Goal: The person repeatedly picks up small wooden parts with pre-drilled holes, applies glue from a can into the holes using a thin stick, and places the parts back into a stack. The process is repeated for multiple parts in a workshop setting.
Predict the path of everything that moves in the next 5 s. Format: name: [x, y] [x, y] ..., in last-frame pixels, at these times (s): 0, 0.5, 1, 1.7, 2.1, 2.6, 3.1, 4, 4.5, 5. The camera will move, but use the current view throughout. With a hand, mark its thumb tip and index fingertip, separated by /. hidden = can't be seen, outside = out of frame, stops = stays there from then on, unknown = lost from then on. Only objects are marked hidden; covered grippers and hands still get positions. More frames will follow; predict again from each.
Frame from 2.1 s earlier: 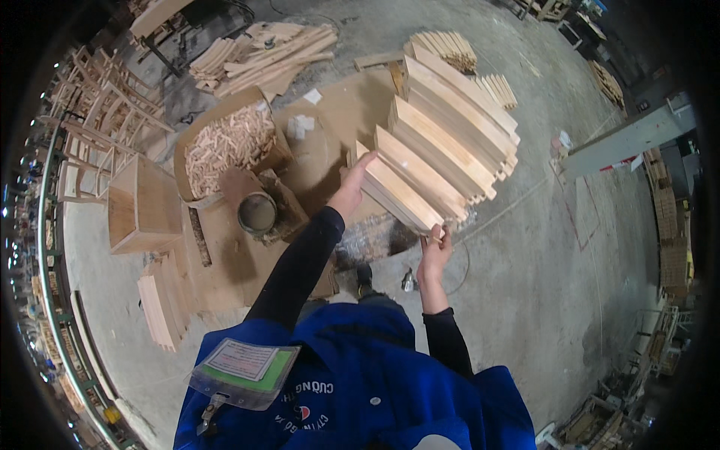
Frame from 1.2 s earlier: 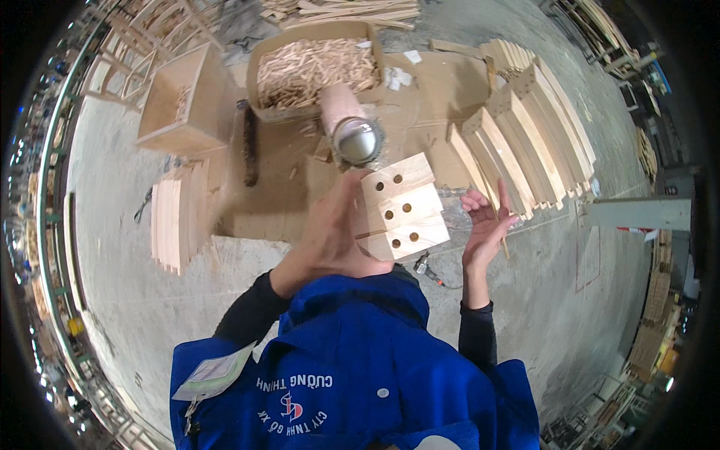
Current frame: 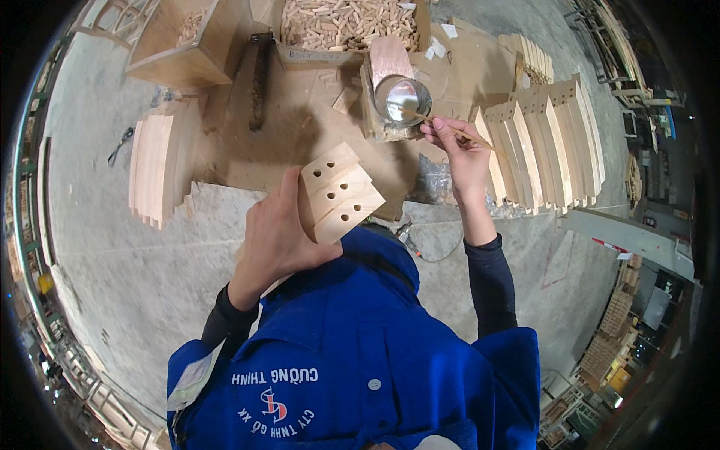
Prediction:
bundle of three drilled wooden parts: [326, 200] [329, 204] [328, 216] stops
thin wooden glue stick: [452, 130] [461, 122] [471, 167] [460, 200] [461, 198] [467, 206] [454, 209] [458, 179] [451, 171] [453, 165]
left hand: [330, 241]/[301, 175] [338, 242]/[308, 171] [345, 246]/[316, 184] [350, 248]/[324, 186] [351, 249]/[325, 187] [350, 253]/[324, 187] [352, 253]/[325, 187] [352, 253]/[328, 185] stops
right hand: [436, 123]/[434, 117] [454, 115]/[448, 116] [464, 168]/[461, 159] [421, 211]/[428, 200] [423, 208]/[430, 196] [431, 214]/[437, 202] [410, 223]/[417, 213] [423, 186]/[429, 177] [411, 181]/[416, 175] [418, 175]/[422, 169]

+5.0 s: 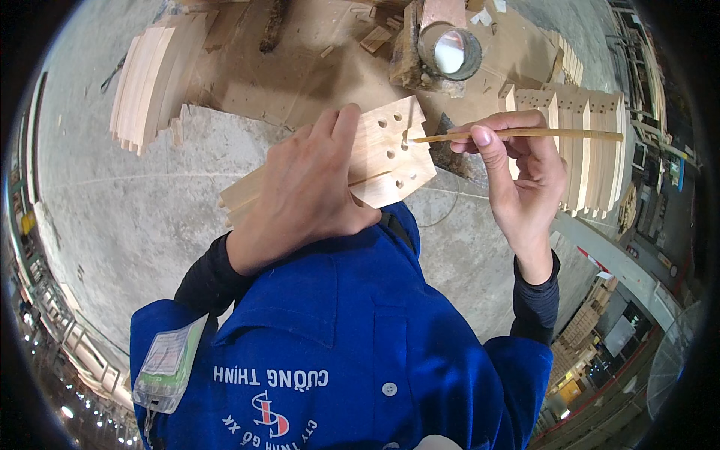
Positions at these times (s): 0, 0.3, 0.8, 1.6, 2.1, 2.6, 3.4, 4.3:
thin wooden glue stick: [516, 133] [518, 149] [501, 145] [549, 98] [499, 107] [496, 86] [516, 126] [514, 110]
right hand: [473, 131]/[478, 126] [474, 146]/[481, 136] [440, 151]/[451, 145] [525, 86]/[523, 86] [475, 90]/[480, 95] [507, 89]/[497, 84] [471, 121]/[481, 110] [465, 107]/[477, 100]

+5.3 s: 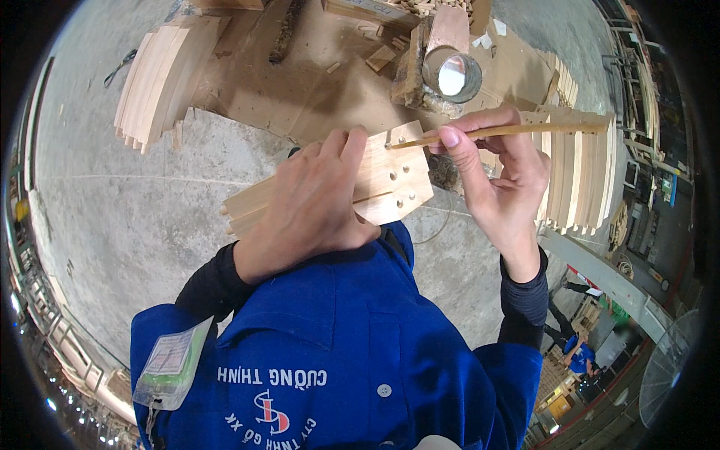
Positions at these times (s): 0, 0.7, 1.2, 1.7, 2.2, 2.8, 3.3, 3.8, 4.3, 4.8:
bundle of three drilled wooden parts: [351, 183] [294, 134] [128, 80] [145, 85] [151, 85] [129, 79] stops
bundle of three drilled wooden parts: hidden hidden hidden hidden hidden hidden [610, 183] [590, 178] [588, 180] [599, 192]
thin wooden glue stick: [497, 130] [496, 93] [494, 84] [438, 38] [417, 13] [594, 162] [583, 281] [562, 235] [562, 231] [562, 240]
left hand: [366, 216]/[359, 139] [300, 169]/[266, 105] [144, 55]/[122, 50] [149, 60]/[146, 70] [146, 61]/[149, 68] [129, 68]/[130, 59] [479, 170]/[492, 158] [597, 111]/[580, 92] [590, 115]/[573, 104] [606, 130]/[601, 119]
right hand: [438, 131]/[455, 128] [497, 93]/[497, 88] [490, 77]/[491, 81] [434, 30]/[440, 36] [418, 4]/[425, 11] [609, 198]/[600, 176] [593, 262]/[600, 260] [573, 220]/[575, 230] [574, 218]/[574, 232] [577, 236]/[575, 242]

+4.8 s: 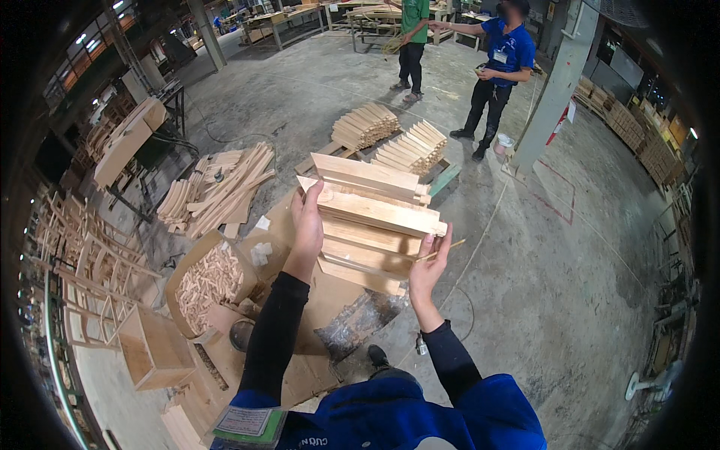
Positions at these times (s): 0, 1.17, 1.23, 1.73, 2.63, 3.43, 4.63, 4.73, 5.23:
bundle of three drilled wooden parts: [369, 210] [198, 374] [195, 393] [251, 410] [267, 402] [266, 403] [243, 430] stops
thin wooden glue stick: [432, 253] [309, 375] [302, 387] [285, 336] [275, 326] [276, 328] [283, 316] [282, 312] [271, 375]
left hand: [314, 183]/[314, 176] [171, 400]/[171, 366] [173, 412]/[169, 378] [283, 404]/[252, 378] [301, 394]/[302, 377] [292, 403]/[266, 381] [283, 442]/[251, 413] stops
right hand: [428, 235]/[449, 223] [289, 365]/[289, 333] [294, 362]/[291, 332] [288, 331]/[284, 329] [267, 330]/[271, 324] [266, 335]/[269, 330] [275, 315]/[278, 316] [276, 310]/[280, 313] [269, 383]/[270, 377]

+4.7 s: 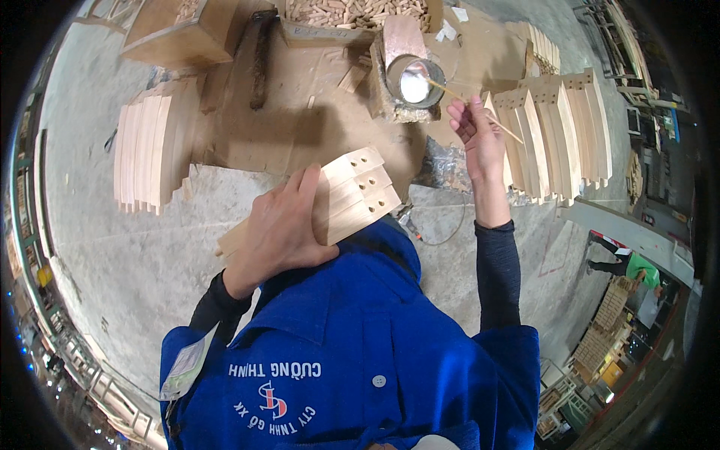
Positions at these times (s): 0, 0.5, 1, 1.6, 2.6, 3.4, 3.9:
bundle of three drilled wooden parts: [324, 204] [330, 209] [329, 209] [327, 212] [329, 217] stops
thin wooden glue stick: [475, 108] [489, 180] [474, 182] [470, 177] [463, 189] [475, 167] [462, 156]
right hand: [474, 100]/[465, 104] [468, 182]/[473, 175] [445, 187]/[448, 179] [441, 184]/[445, 177] [422, 203]/[429, 194] [449, 170]/[452, 165] [428, 166]/[432, 161]

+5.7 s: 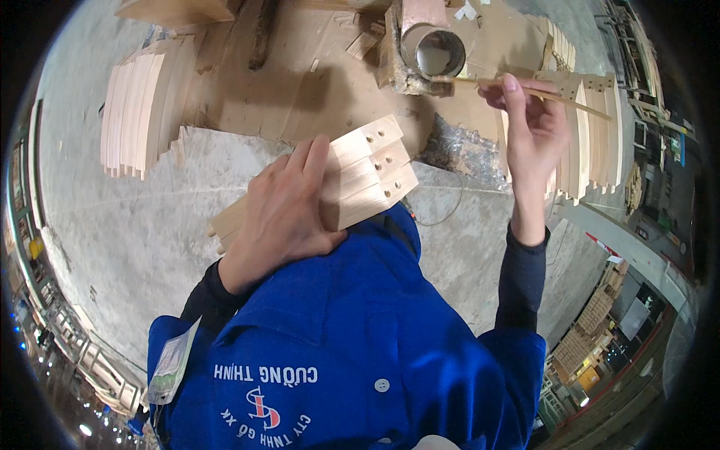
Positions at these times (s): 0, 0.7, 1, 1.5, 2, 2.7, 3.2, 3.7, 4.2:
bundle of three drilled wooden parts: [332, 184] [328, 185] [326, 187] [327, 192] [326, 197] [326, 198] [329, 200] [322, 200] [180, 134]
thin wooden glue stick: [529, 91] [490, 96] [497, 88] [480, 124] [472, 121] [483, 128] [469, 122] [468, 125] [492, 86]
left hand: [338, 225]/[324, 144] [333, 221]/[321, 140] [333, 224]/[320, 145] [334, 229]/[322, 149] [334, 233]/[323, 153] [334, 235]/[321, 154] [338, 237]/[324, 157] [333, 238]/[319, 158] [207, 154]/[168, 116]
right hand: [498, 82]/[498, 82] [481, 86]/[478, 85] [504, 86]/[490, 87] [452, 124]/[458, 118] [437, 124]/[443, 119] [445, 131]/[452, 127] [426, 131]/[434, 127] [427, 129]/[435, 121] [485, 81]/[485, 80]

